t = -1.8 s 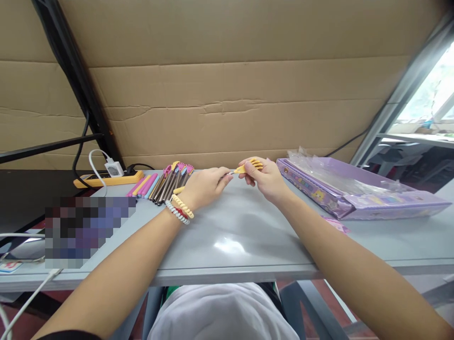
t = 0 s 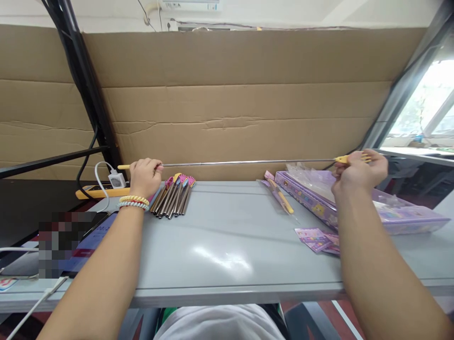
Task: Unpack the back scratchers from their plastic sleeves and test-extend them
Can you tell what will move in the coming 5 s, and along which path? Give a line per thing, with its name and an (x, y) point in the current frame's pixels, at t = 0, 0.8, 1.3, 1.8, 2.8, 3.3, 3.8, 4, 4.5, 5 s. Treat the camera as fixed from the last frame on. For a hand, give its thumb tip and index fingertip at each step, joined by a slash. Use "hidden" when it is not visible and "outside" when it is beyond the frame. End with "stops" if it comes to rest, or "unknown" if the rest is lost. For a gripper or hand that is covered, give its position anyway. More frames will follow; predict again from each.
yellow telescopic back scratcher: (245, 162) (212, 179) (216, 193) (209, 194) (239, 166) (241, 168) (249, 173) (259, 172) (301, 163) (323, 157)
left hand: (161, 167)/(163, 169) (202, 168)/(194, 181) (233, 188)/(220, 199) (223, 190)/(216, 200) (154, 165)/(151, 178) (163, 168)/(158, 180) (167, 170)/(163, 181) (180, 174)/(173, 185) (225, 191)/(221, 199) (238, 194)/(237, 192)
right hand: (352, 157)/(360, 154) (259, 170)/(264, 173) (237, 187)/(239, 187) (229, 196)/(231, 193) (363, 152)/(351, 158) (366, 153)/(352, 159) (355, 162)/(348, 165) (339, 160)/(338, 163) (254, 169)/(251, 180) (265, 164)/(262, 191)

